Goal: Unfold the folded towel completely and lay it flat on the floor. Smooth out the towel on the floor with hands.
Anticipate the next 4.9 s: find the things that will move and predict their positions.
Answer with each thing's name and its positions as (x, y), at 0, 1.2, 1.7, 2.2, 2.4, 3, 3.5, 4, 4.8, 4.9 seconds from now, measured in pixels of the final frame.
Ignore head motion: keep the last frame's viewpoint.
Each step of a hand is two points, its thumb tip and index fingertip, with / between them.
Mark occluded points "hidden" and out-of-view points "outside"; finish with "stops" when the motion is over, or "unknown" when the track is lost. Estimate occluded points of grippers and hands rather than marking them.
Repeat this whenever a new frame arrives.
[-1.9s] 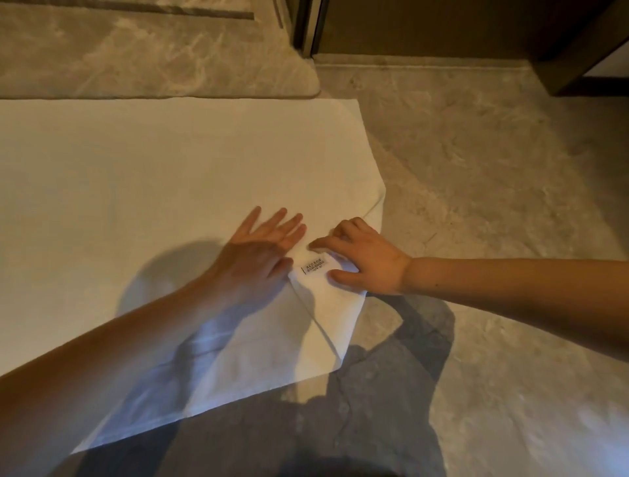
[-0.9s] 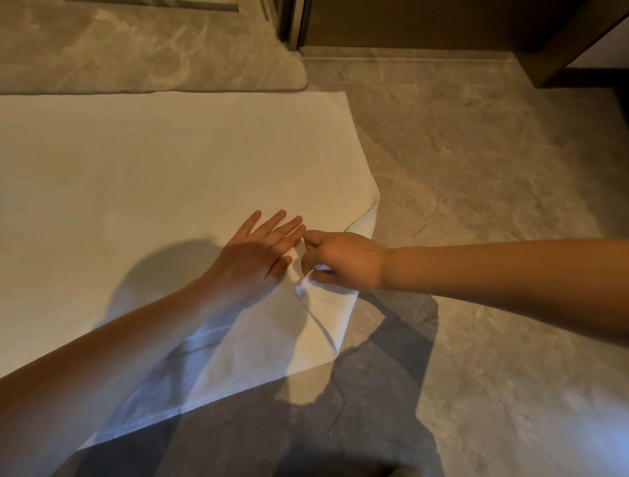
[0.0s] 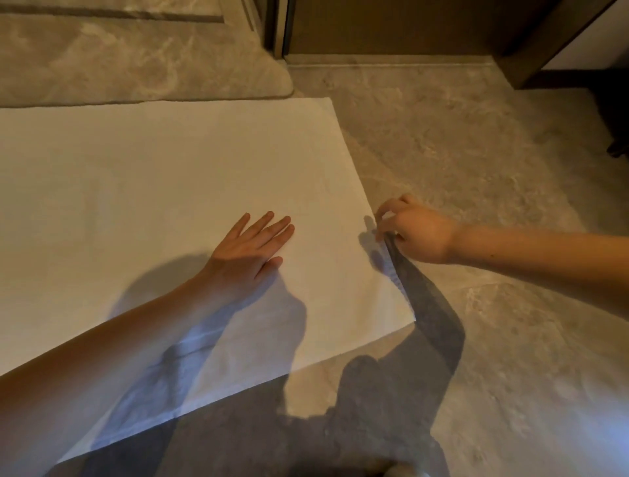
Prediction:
left hand: (277, 255)/(287, 228) (183, 151)/(178, 120) (176, 146)/(168, 120) (180, 142)/(168, 114) (184, 143)/(176, 114) (189, 184)/(180, 154) (225, 246)/(224, 216) (231, 240)/(225, 205) (259, 295)/(253, 258) (238, 285)/(229, 250)
right hand: (394, 235)/(374, 237) (177, 136)/(178, 111) (288, 123)/(292, 101) (301, 114)/(316, 95) (231, 119)/(241, 96) (319, 163)/(326, 140) (218, 215)/(218, 185) (347, 209)/(359, 184) (346, 264)/(361, 238) (277, 252)/(290, 221)

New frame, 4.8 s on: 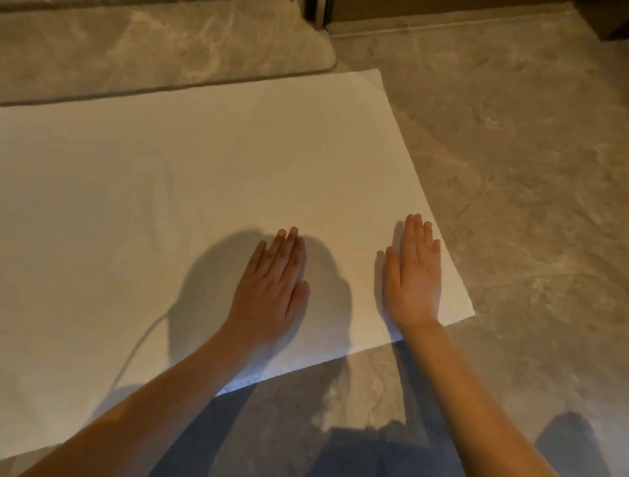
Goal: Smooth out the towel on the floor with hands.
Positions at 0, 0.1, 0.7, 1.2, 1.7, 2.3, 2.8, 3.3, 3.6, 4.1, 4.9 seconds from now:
white towel: (177, 226) (177, 226) (177, 226) (177, 226) (177, 226) (177, 226) (177, 226) (177, 226) (177, 226) (195, 199) (214, 204)
left hand: (302, 278)/(296, 240) (282, 266)/(273, 232) (59, 304)/(24, 281) (244, 310)/(232, 272) (159, 285)/(139, 244) (80, 241)/(56, 212) (86, 183)/(61, 159) (81, 177)/(65, 147) (35, 165)/(14, 138) outside outside
right hand: (394, 248)/(410, 219) (321, 234)/(334, 202) (269, 240)/(274, 206) (278, 278)/(281, 243) (258, 254)/(263, 216) (231, 206)/(230, 173) (230, 208)/(229, 173) (154, 156)/(155, 125) stops

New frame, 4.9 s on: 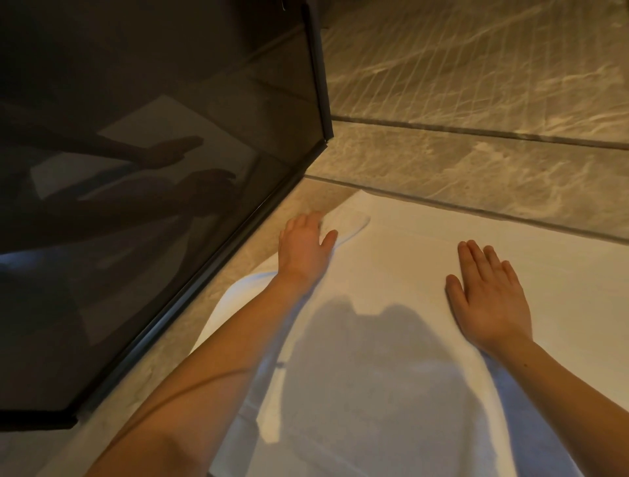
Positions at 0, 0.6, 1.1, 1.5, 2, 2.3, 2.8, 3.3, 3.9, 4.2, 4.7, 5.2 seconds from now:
white towel: (477, 339) (482, 362) stops
left hand: (329, 227)/(321, 219) (391, 254)/(395, 227) (358, 228)/(354, 201) (311, 264)/(307, 236) (454, 367)/(455, 324) (352, 338)/(343, 304) (352, 382)/(349, 338) (290, 414)/(289, 364) (263, 419)/(256, 369) (465, 473)/(470, 416) (477, 415)/(480, 365) (415, 358)/(415, 311)
right hand: (455, 276)/(467, 245) (455, 276)/(467, 245) (455, 277)/(467, 245) (454, 280)/(466, 248) (458, 298)/(468, 265) (458, 348)/(470, 308) (372, 382)/(386, 338) (362, 403)/(380, 355) outside (481, 457)/(496, 407) (525, 428)/(540, 382) (617, 419)/outside

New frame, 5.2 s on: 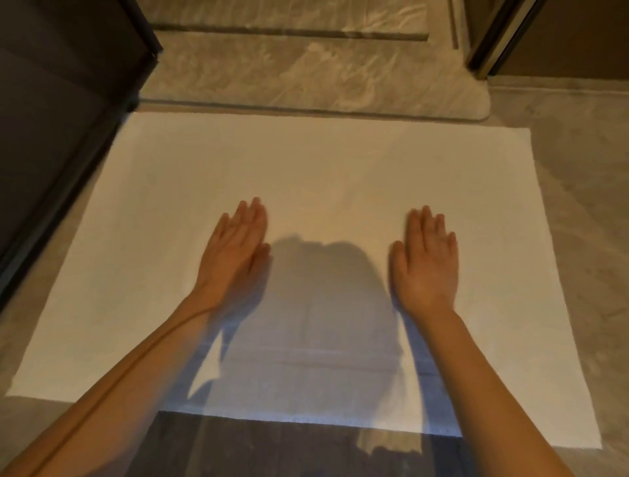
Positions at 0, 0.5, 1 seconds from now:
left hand: (266, 246)/(263, 209) (255, 213)/(253, 184) (287, 303)/(283, 266)
right hand: (399, 243)/(414, 213) (405, 212)/(413, 185) (357, 295)/(367, 259)

